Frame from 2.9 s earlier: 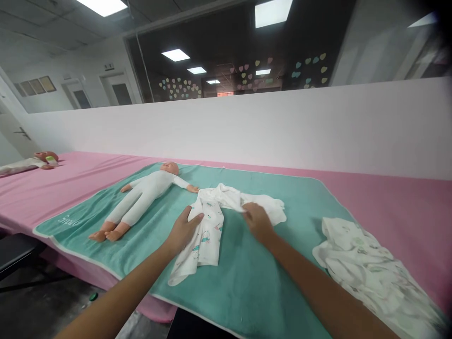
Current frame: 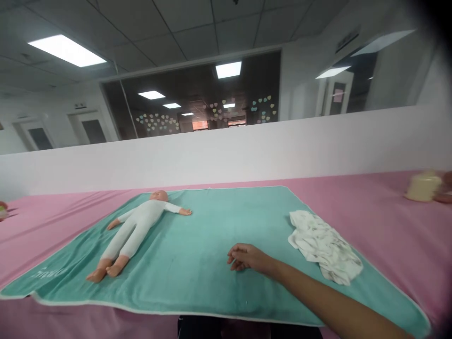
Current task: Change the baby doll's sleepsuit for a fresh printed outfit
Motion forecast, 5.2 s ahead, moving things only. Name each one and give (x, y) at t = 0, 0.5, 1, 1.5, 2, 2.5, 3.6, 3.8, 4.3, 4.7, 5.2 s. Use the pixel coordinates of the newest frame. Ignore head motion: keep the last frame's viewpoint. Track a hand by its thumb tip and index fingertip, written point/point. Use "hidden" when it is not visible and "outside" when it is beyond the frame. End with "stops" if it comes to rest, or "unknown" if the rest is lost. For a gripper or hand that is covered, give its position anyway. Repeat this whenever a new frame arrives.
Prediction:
cream printed long-sleeve baby shirt: (331, 250) (323, 249) (348, 207) (277, 183) (234, 251) (294, 240) (224, 218) (227, 216) (227, 223) (226, 227) (236, 218)
cream printed baby pants: (302, 229) (302, 229) (302, 229) (302, 229) (310, 234) (333, 203) (291, 230) stops
right hand: (235, 252)/(231, 257) (327, 248)/(327, 249) (362, 146)/(368, 156) (288, 104)/(292, 116) (310, 240)/(308, 228) (349, 182)/(360, 184) (257, 217)/(256, 216) (256, 208)/(256, 209) (244, 208)/(243, 206) (232, 217)/(230, 218) (252, 204)/(249, 202)

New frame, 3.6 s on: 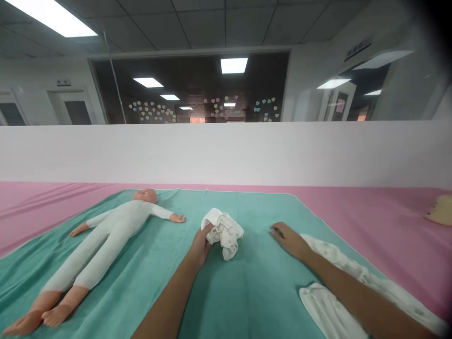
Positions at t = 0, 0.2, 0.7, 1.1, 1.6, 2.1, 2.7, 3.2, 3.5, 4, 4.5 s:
cream printed long-sleeve baby shirt: (224, 232) (226, 230) (231, 240) (232, 248) (244, 236) (256, 282) (244, 239) (241, 250) (269, 305) outside outside
left hand: (214, 225)/(216, 221) (216, 225)/(222, 218) (214, 229)/(218, 219) (210, 229)/(209, 215) (195, 227)/(194, 221) (236, 248)/(234, 250) (194, 226)/(191, 222) (187, 220)/(181, 217) (196, 171)/(189, 169) (359, 278)/(363, 272) (248, 313)/(238, 308)
right hand: (268, 235)/(266, 232) (267, 224)/(266, 225) (253, 224)/(251, 220) (241, 237)/(236, 237) (267, 221)/(262, 218) (249, 245)/(249, 240) (283, 210)/(281, 209) (291, 208)/(290, 217) (321, 243)/(311, 246) unknown

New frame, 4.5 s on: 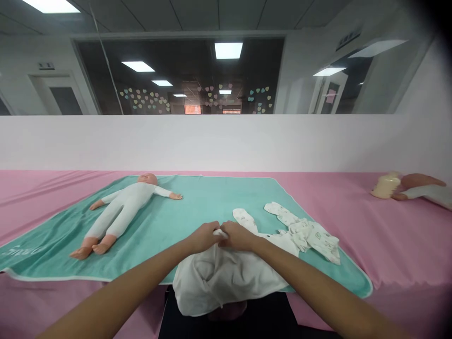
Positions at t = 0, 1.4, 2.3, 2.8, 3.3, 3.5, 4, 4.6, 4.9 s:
cream printed long-sleeve baby shirt: (222, 275) (217, 217) (218, 209) stops
left hand: (223, 236)/(217, 234) (200, 193)/(193, 195) (182, 195)/(179, 197) (176, 198)/(173, 197) (220, 205)/(219, 203) (218, 206)/(215, 200) (226, 226)/(225, 220) (212, 208)/(214, 207) (209, 204)/(206, 200)
right hand: (220, 242)/(221, 235) (235, 192)/(240, 194) (259, 191)/(258, 189) (229, 215)/(226, 209) (224, 214)/(225, 205) (232, 209)/(236, 203) (225, 200)/(229, 195) (214, 209)/(216, 202) (210, 215)/(212, 206)

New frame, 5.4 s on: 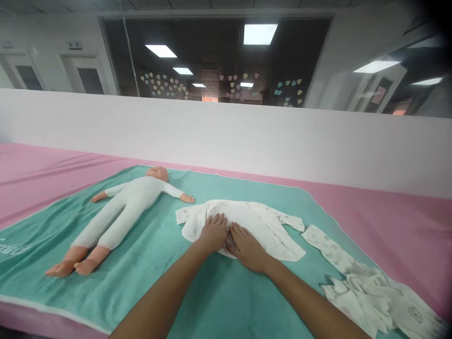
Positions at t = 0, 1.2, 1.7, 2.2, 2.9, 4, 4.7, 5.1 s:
baby doll with white cloth body: (136, 196) (145, 195) (217, 218) (247, 224) (240, 230) (253, 229) (251, 227) (240, 228)
cream printed long-sleeve baby shirt: (239, 228) (246, 249) (246, 249) (246, 249) (210, 231) (220, 231) (222, 229) (225, 211)
left hand: (227, 231)/(228, 221) (132, 194)/(135, 198) (210, 223)/(200, 218) (241, 228)/(233, 227) (202, 203)/(203, 206) (222, 201)/(220, 204) (220, 201)/(221, 203) (230, 193)/(235, 194)

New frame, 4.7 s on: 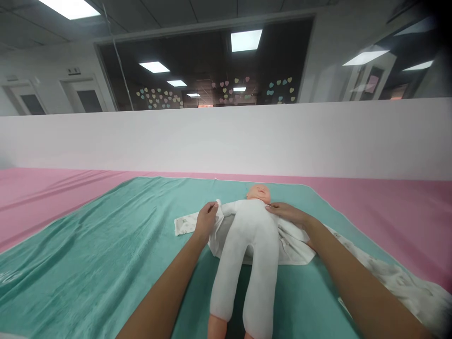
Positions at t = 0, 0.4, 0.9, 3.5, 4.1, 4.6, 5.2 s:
baby doll with white cloth body: (251, 231) (238, 232) (244, 240) (234, 237) (237, 232) (231, 242) (231, 242)
cream printed long-sleeve baby shirt: (222, 235) (223, 215) (249, 225) (265, 230) (280, 236) (271, 243) (242, 235)
left hand: (218, 205)/(220, 207) (227, 196)/(233, 196) (251, 225)/(253, 217) (256, 205)/(260, 203) (263, 211)/(261, 206) unknown
right hand: (268, 207)/(264, 212) (251, 213)/(246, 205) (250, 211)/(244, 210) (300, 195)/(295, 202) (276, 190)/(274, 191) (239, 225)/(232, 214) (246, 225)/(241, 212)

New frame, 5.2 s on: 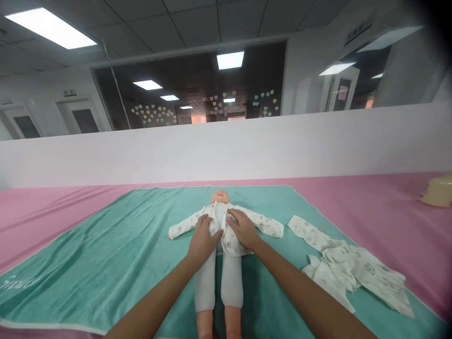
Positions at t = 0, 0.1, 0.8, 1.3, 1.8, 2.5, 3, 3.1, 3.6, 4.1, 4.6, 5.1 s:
baby doll with white cloth body: (220, 235) (220, 235) (220, 235) (222, 234) (231, 222) stops
cream printed long-sleeve baby shirt: (225, 226) (224, 226) (217, 226) (223, 226) (233, 215) (232, 215) (230, 219) (230, 221) (232, 243) stops
cream printed baby pants: (347, 265) (347, 265) (347, 265) (347, 265) (347, 265) (347, 265) (347, 265) (347, 265) (341, 263) outside hidden hidden
left hand: (219, 230)/(214, 219) (217, 229)/(215, 223) (203, 228)/(206, 223) (207, 231)/(208, 225) (221, 221)/(217, 213) (213, 216)/(212, 221) (202, 218)/(200, 231) (201, 220)/(198, 234) (192, 330)/outside unknown
right hand: (229, 219)/(226, 210) (225, 220)/(223, 210) (223, 200)/(223, 207) (252, 220)/(251, 229) (244, 222)/(246, 210) (244, 224)/(247, 211) (267, 262)/(262, 244) (296, 278)/(288, 258) (374, 286)/(382, 288) outside unknown

